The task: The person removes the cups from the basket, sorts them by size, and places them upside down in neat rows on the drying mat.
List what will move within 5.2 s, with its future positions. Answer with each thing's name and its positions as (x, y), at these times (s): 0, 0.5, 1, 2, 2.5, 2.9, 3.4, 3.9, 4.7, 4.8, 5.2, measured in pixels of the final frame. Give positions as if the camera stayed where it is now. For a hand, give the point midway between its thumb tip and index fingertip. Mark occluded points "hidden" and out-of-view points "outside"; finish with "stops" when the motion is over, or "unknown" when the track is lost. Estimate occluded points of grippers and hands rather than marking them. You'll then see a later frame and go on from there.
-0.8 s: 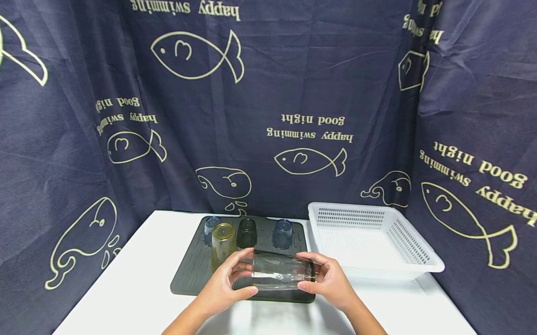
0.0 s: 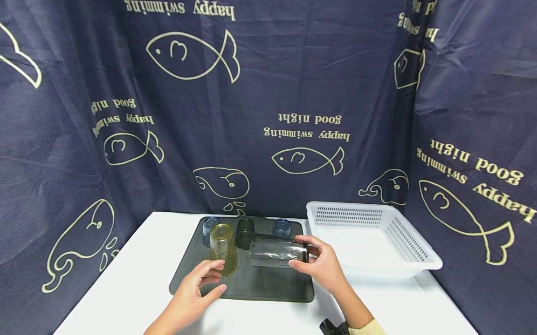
tall smoky gray glass: (279, 252) (284, 246) (281, 245) (279, 236) (278, 241) (277, 242) (278, 243) (277, 242) (273, 249) stops
left hand: (226, 276) (195, 276) (185, 271) (185, 271) (185, 272) (184, 272) (183, 276) stops
right hand: (293, 252) (296, 241) (293, 238) (288, 228) (284, 229) (282, 229) (280, 230) (279, 229) (271, 235) stops

